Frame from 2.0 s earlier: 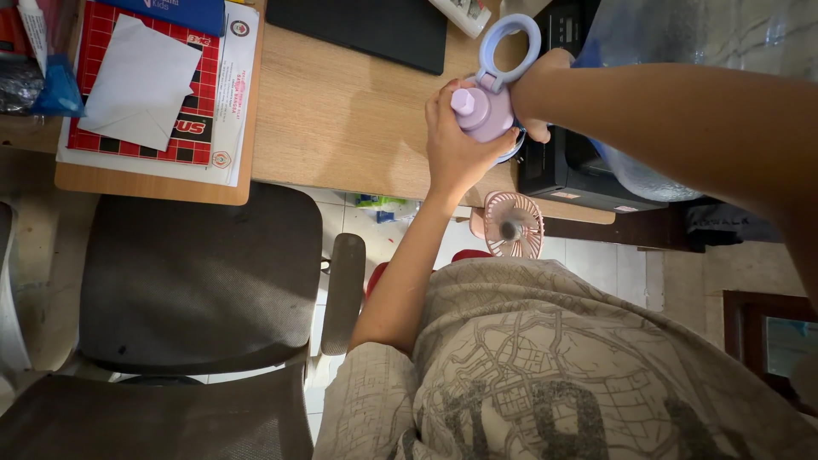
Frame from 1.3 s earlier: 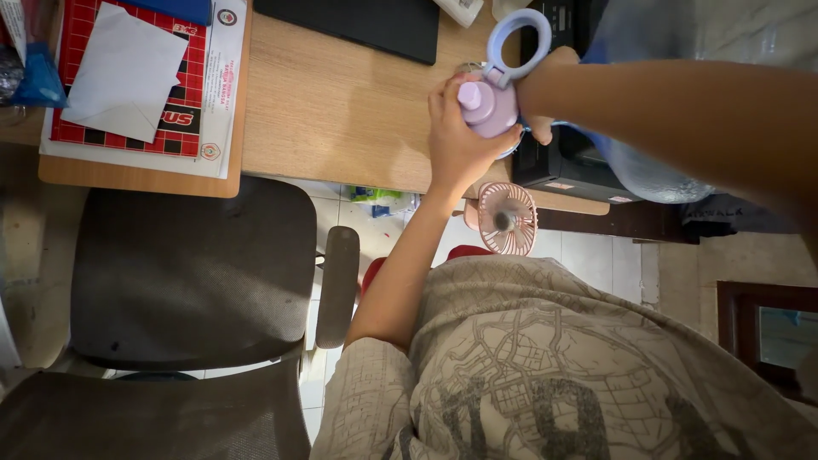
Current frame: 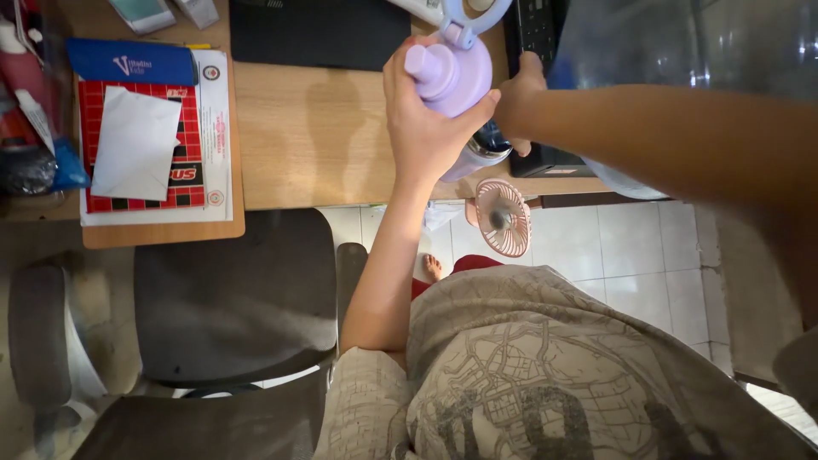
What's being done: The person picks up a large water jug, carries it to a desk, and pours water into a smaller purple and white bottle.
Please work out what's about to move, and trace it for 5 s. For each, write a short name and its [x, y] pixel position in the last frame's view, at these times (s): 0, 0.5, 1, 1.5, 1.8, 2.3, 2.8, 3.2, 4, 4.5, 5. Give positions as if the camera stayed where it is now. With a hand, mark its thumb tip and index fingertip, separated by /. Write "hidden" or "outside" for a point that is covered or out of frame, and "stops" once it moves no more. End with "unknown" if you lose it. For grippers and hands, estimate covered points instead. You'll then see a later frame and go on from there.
large clear blue water jug: [690, 70] [700, 65] [744, 39] [738, 47] [769, 10] outside [696, 15] [701, 27] [697, 20] stops
purple bottle lid with ring handle and straw: [450, 74] [459, 75] [479, 78] [488, 74] [493, 70] [466, 53] [470, 55] [473, 69] [465, 81] stops
left hand: [495, 96]/[427, 38] [505, 94]/[431, 40] [522, 99]/[453, 43] [530, 95]/[469, 41] [534, 91]/[475, 36] [511, 73]/[449, 20] [514, 74]/[452, 25] [519, 88]/[457, 38] [512, 98]/[446, 49] stops
right hand: [487, 64]/[488, 85] [502, 70]/[474, 75] [469, 97]/[464, 73] [481, 80]/[466, 80] [477, 71]/[462, 70] [506, 87]/[490, 87] [500, 93]/[485, 84] [516, 100]/[497, 90] [516, 98]/[502, 87] [501, 93]/[497, 76] [508, 95]/[504, 77]

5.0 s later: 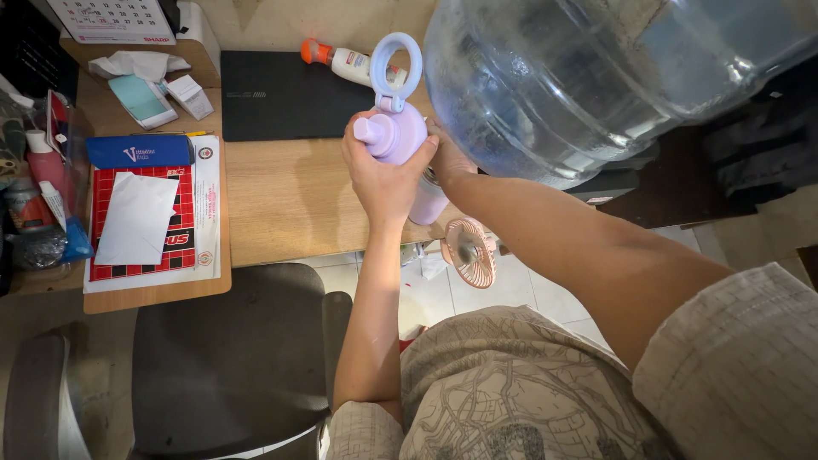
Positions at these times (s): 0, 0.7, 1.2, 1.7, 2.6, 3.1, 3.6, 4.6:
large clear blue water jug: [594, 70] [591, 68] [587, 72] [590, 75] [635, 114] [670, 146] [713, 206] [522, 279]
purple bottle lid with ring handle and straw: [392, 133] [391, 132] [389, 136] [394, 138] [404, 136] [427, 143] [453, 157] [453, 169]
left hand: [433, 141]/[371, 113] [434, 141]/[370, 113] [432, 143]/[370, 116] [435, 146]/[372, 117] [443, 150]/[385, 115] [457, 158]/[405, 118] [467, 179]/[445, 131] [460, 191]/[456, 147]
right hand: [458, 144]/[454, 131] [459, 142]/[451, 136] [455, 134]/[446, 126] [458, 142]/[447, 127] [475, 140]/[474, 129] [483, 123]/[485, 104] [629, 151]/[656, 86] [527, 277]/[553, 276]

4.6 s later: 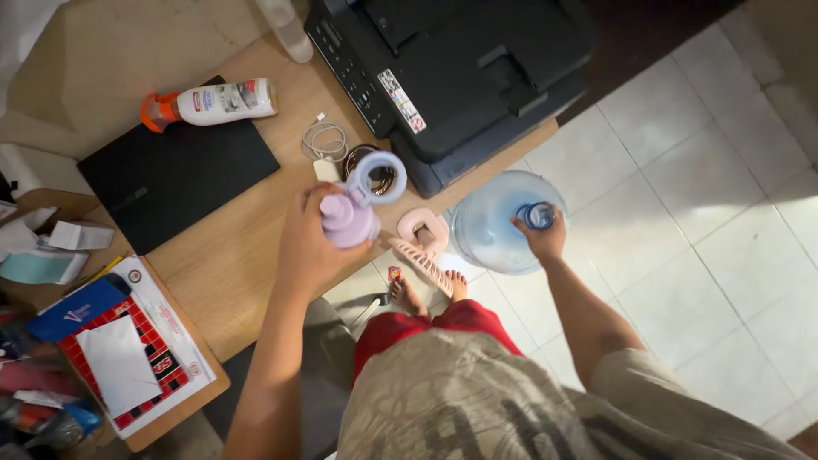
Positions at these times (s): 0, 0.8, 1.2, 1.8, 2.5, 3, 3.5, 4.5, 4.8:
large clear blue water jug: [509, 222] [486, 232] [484, 237] [466, 284] stops
purple bottle lid with ring handle and straw: [348, 217] [344, 218] [340, 218] [325, 231] [553, 219] [665, 368] [505, 330] [484, 317] [492, 232]
purple and white tumbler bottle: [366, 231] [362, 231] [361, 224] [372, 223] [436, 242] [495, 271] [463, 263] [472, 251] [455, 233]
left hand: [368, 235]/[338, 191] [374, 243]/[327, 201] [374, 243]/[307, 195] [376, 238]/[325, 195] [426, 316]/[359, 211] [477, 337]/[411, 226] [496, 335]/[443, 213] [516, 330]/[448, 215] [494, 295]/[433, 200]
right hand: [513, 220]/[541, 205] [482, 239]/[498, 218] [484, 254]/[498, 224] [362, 273]/[306, 200] [532, 327]/[484, 181] [555, 387]/[535, 258] [514, 395]/[509, 293] [479, 394]/[477, 295] [548, 275]/[558, 135]

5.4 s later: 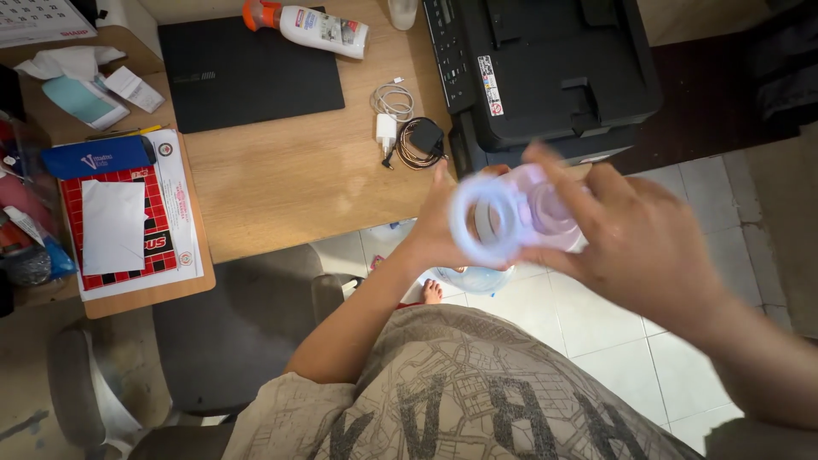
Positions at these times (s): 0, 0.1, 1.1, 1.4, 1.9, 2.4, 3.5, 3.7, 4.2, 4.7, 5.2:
purple bottle lid with ring handle and straw: [543, 208] [537, 213] [483, 206] [473, 198] [466, 232] [436, 259] [402, 191] [409, 187] [438, 164] [425, 172] [410, 47]
purple and white tumbler bottle: [489, 224] [488, 230] [455, 219] [448, 211] [435, 242] [432, 272] [429, 233] [427, 228] [436, 197] [423, 202] [407, 103]
left hand: [508, 269]/[499, 170] [508, 267]/[489, 162] [465, 265]/[481, 164] [455, 259]/[463, 158] [418, 276]/[472, 184] [400, 305]/[456, 262] [400, 269]/[446, 164] [399, 260]/[445, 162] [450, 253]/[456, 144] [428, 243]/[444, 142] [428, 104]/[411, 31]
right hand: [536, 269]/[527, 183] [534, 250]/[564, 142] [519, 260]/[510, 147] [461, 230]/[515, 108] [554, 321]/[456, 143] [460, 340]/[403, 289] [453, 271]/[441, 139] [455, 280]/[434, 163] [395, 216]/[432, 117] [422, 251]/[407, 127] [398, 103]/[396, 4]

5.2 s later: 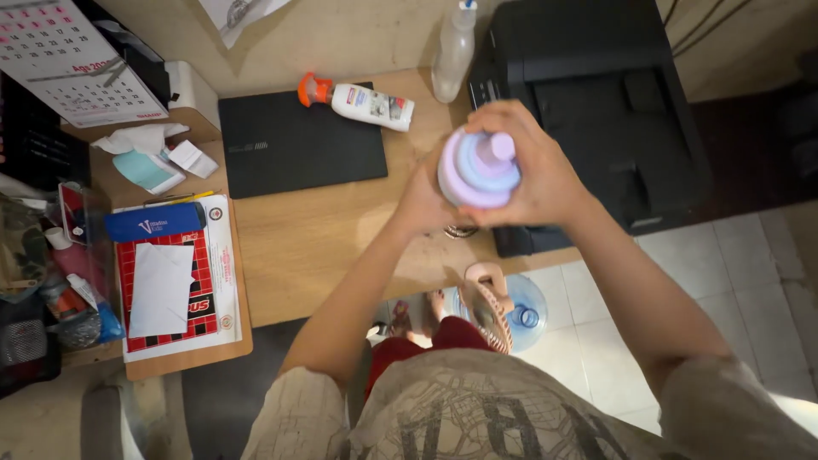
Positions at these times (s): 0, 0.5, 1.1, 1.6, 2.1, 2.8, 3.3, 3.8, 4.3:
large clear blue water jug: [519, 313] [519, 313] [519, 313] [519, 313] [519, 313] [519, 313] [570, 345] [804, 445] outside
purple bottle lid with ring handle and straw: [482, 166] [413, 7] [404, 18] [410, 15] [410, 15] hidden hidden hidden hidden
purple and white tumbler bottle: [455, 183] [408, 73] [401, 79] [397, 70] [397, 70] [397, 70] [397, 70] hidden hidden
white spray bottle with orange trigger: [363, 103] [366, 105] [368, 113] [418, 111] [404, 100] [374, 89] [374, 89] hidden hidden
left hand: [490, 206]/[471, 132] [373, 98]/[332, 112] [393, 113]/[367, 125] [429, 132]/[397, 103] [429, 128]/[386, 99] [615, 363]/[614, 350] [558, 392]/[565, 351] [744, 452]/[766, 430] outside
right hand: [464, 212]/[472, 129] [394, 39]/outside [381, 40]/outside [435, 39]/[446, 7] [629, 228]/[627, 231] [511, 332]/[527, 305] [563, 368]/[579, 351] [787, 459]/outside outside

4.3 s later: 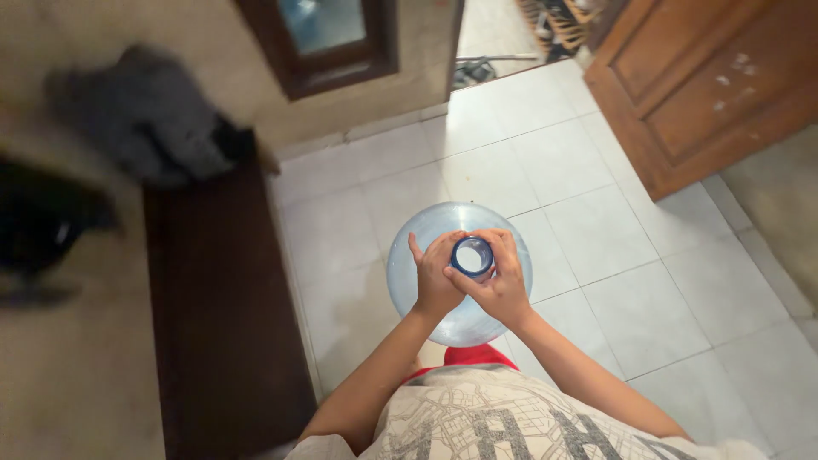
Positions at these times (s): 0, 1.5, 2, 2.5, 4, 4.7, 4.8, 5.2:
large clear blue water jug: [460, 272] outside outside outside [312, 63] stops
left hand: [490, 270]/[466, 237] outside outside outside outside/[358, 0] outside outside outside
right hand: [448, 272]/[468, 237] outside outside outside [306, 44]/[291, 44] outside outside outside

